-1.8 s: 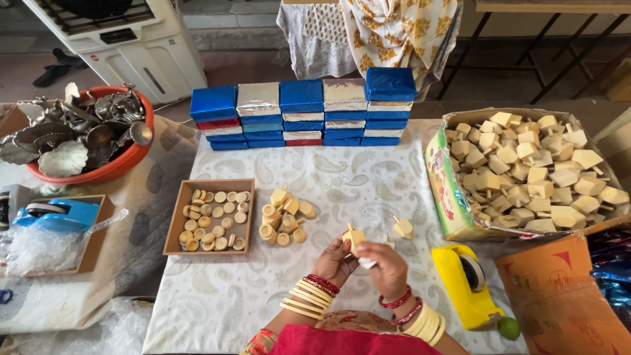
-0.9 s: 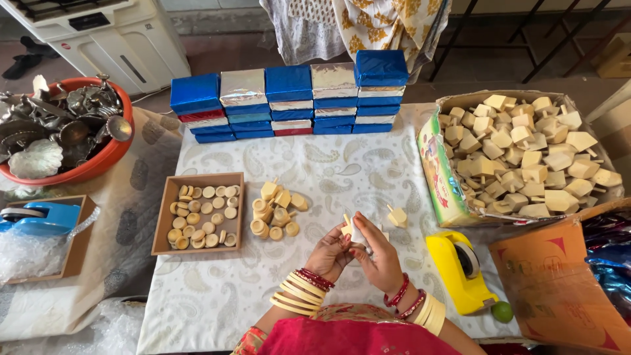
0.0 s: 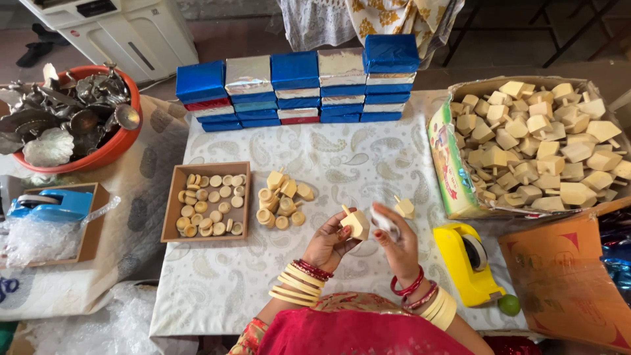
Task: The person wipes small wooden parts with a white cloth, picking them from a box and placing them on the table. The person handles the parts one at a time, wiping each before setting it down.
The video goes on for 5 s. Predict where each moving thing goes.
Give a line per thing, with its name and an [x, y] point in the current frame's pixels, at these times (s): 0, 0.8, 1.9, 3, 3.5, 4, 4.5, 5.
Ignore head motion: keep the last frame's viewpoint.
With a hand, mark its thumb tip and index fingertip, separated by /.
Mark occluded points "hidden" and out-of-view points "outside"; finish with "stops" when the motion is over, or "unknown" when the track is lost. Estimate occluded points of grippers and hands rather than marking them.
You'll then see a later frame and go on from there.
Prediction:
white cloth: [383, 223] [361, 230] [350, 242] [361, 240] [366, 237] [372, 239] [369, 241] [346, 237]
wooden spinning top: [355, 224] [357, 233] [340, 251] [340, 244] [346, 241] [346, 232] [349, 235] [340, 247]
left hand: [347, 227]/[352, 213] [348, 231]/[353, 220] [358, 258]/[339, 215] [348, 253]/[342, 228] [346, 255]/[341, 230] [341, 247]/[331, 218] [343, 245]/[338, 219] [352, 256]/[341, 216]
right hand: [372, 235]/[373, 215] [358, 247]/[361, 212] [359, 253]/[353, 235] [364, 251]/[359, 244] [368, 249]/[363, 243] [369, 248]/[366, 243] [366, 249]/[365, 244] [358, 251]/[351, 243]

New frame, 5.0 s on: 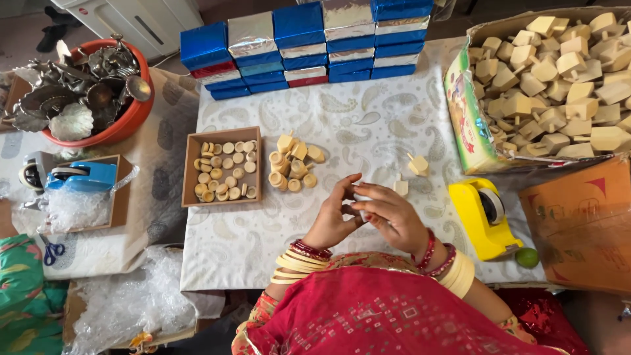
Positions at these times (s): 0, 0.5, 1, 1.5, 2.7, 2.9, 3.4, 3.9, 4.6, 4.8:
white cloth: [359, 194] [361, 197] [370, 216] [368, 217] [379, 188] [383, 185] [369, 179] [377, 180] [379, 181] [399, 193]
wooden spinning top: [353, 204] [338, 180] [277, 132] hidden [284, 126] stops
pale wooden spinning top: [401, 186] [401, 186] [401, 186] [401, 186] [370, 189] [369, 187] [371, 187] [373, 187] [387, 193] [388, 191]
left hand: [366, 214]/[355, 174] [341, 189]/[328, 169] [283, 137]/[273, 124] [294, 142]/[293, 124] [368, 195]/[357, 175] [364, 191]/[364, 182] [361, 197]/[367, 201] [363, 187]/[369, 194] [372, 199]/[373, 193] [366, 197]/[370, 194]
right hand: [372, 207]/[364, 200] [366, 205]/[358, 197] [366, 216]/[360, 213] [364, 218]/[359, 215] [374, 199]/[377, 174] [375, 193]/[373, 176] [365, 197]/[362, 182] [370, 197]/[365, 185] [382, 174]/[376, 179] [393, 167]/[378, 193]

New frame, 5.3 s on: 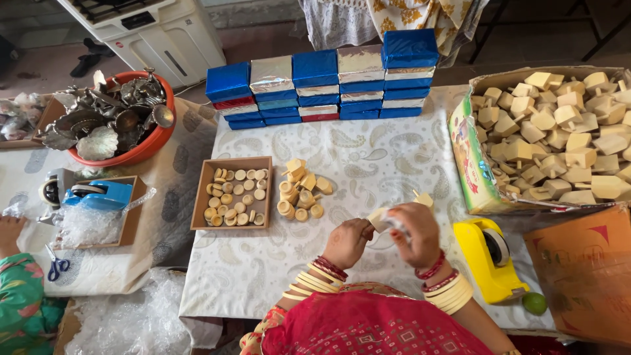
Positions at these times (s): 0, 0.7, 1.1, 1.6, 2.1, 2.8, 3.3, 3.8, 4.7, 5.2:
white cloth: [394, 223] [398, 219] [388, 233] [373, 212] [388, 217] [378, 229] [383, 233] [385, 235] stops
pale wooden spinning top: [380, 219] [386, 228] [379, 242] [357, 213] [370, 223] [364, 223] [363, 226] [365, 229] [366, 231] [366, 235]
left hand: [368, 232]/[368, 235] [381, 242]/[378, 232] [386, 254]/[381, 219] [366, 222]/[367, 208] [373, 236]/[365, 207] [356, 224]/[356, 212] [348, 225]/[352, 217] [354, 229]/[355, 218] [358, 242]/[358, 228] [358, 240]/[360, 225]
right hand: [393, 220]/[396, 210] [397, 222]/[393, 212] [378, 228]/[386, 227] [378, 229]/[375, 206] [388, 225]/[388, 215] [381, 235]/[380, 226] [384, 239]/[382, 228] [384, 240]/[383, 230] [384, 244]/[383, 234] [387, 246]/[386, 238]

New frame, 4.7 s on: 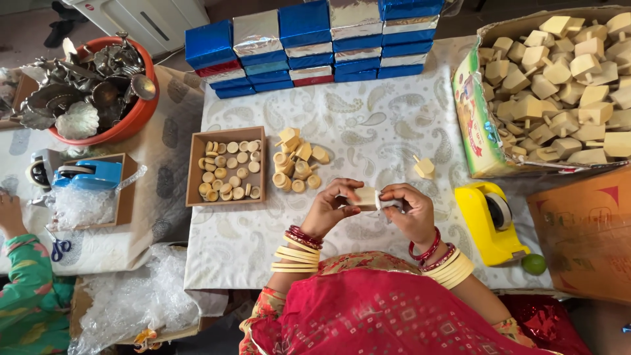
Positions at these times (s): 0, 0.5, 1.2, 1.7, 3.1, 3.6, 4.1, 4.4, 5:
white cloth: [385, 202] [384, 205] [384, 203] [387, 197] [398, 211] [388, 200] [376, 188] [390, 203] [375, 198]
pale wooden spinning top: [365, 198] [366, 202] [367, 201] [365, 195] [274, 150] stops
wooden spinning top: [424, 168] [424, 168] [424, 168] [424, 168] [424, 168] [410, 162] [364, 197] [373, 204] [378, 213]
left hand: [358, 208]/[357, 194] [357, 207]/[359, 191] [357, 203]/[360, 192] [362, 209]/[361, 186] [275, 168]/[258, 166] [336, 191]/[333, 187] [356, 194]/[354, 186] [371, 204]/[364, 196] [371, 202]/[372, 207]
right hand: [384, 209]/[383, 199] [387, 210]/[386, 203] [387, 209]/[385, 201] [388, 202]/[387, 190] [393, 207]/[394, 199] [408, 172]/[414, 153] [372, 196]/[365, 183] [388, 189]/[379, 194] [378, 198]/[369, 193]

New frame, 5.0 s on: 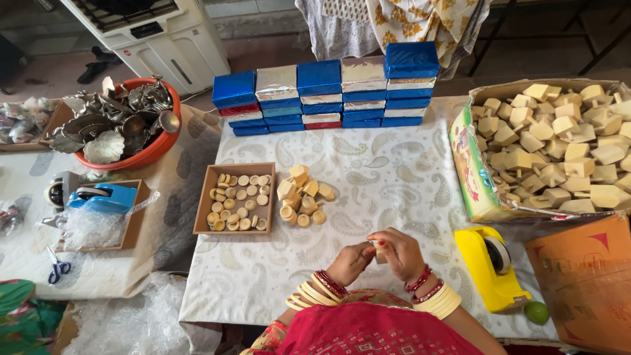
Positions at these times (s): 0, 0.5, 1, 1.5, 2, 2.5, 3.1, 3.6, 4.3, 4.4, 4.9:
white cloth: [376, 243] [367, 230] [376, 243] [359, 232] [377, 239] [393, 223] [370, 233] [354, 243] [357, 237] [365, 224] [374, 231]
wooden spinning top: [381, 252] [378, 253] [375, 254] [375, 252] [375, 250] [366, 236] [367, 243] [362, 245] [357, 247] [364, 236] [366, 232]
left hand: [372, 247]/[372, 252] [362, 238]/[364, 248] [373, 248]/[369, 251] [353, 234]/[357, 237] [359, 235]/[366, 252] [356, 231]/[359, 234] [352, 236]/[359, 242] [353, 241]/[358, 240] [345, 233]/[354, 238] [348, 233]/[355, 239] [358, 234]/[356, 228]
right hand: [379, 242]/[370, 237] [376, 247]/[371, 226] [379, 235]/[379, 243] [367, 249]/[358, 231] [387, 237]/[382, 241] [402, 226]/[397, 233] [375, 238]/[369, 228] [356, 245]/[352, 233] [359, 241]/[353, 229] [369, 232]/[360, 227] [373, 229]/[364, 225]

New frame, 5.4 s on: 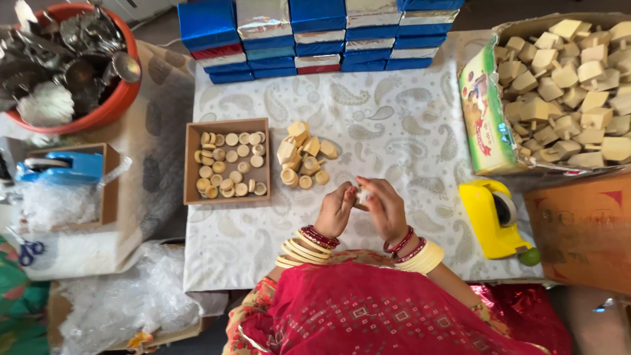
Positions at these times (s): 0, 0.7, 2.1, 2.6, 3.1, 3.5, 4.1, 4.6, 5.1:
white cloth: [362, 194] [381, 195] [353, 215] [352, 205] [353, 211] [348, 213] [346, 214] [374, 196] [361, 210]
wooden spinning top: [360, 202] [363, 195] [347, 207] stops
left hand: [349, 190]/[355, 192] [363, 202]/[355, 187] [347, 215]/[347, 196] stops
right hand: [364, 199]/[358, 183] [384, 191]/[380, 188] [355, 222]/[351, 198] [359, 202]/[360, 200] [361, 207]/[361, 205] [356, 212]/[354, 210] [352, 212]/[347, 209] [385, 194]/[385, 188] [360, 212]/[361, 203]

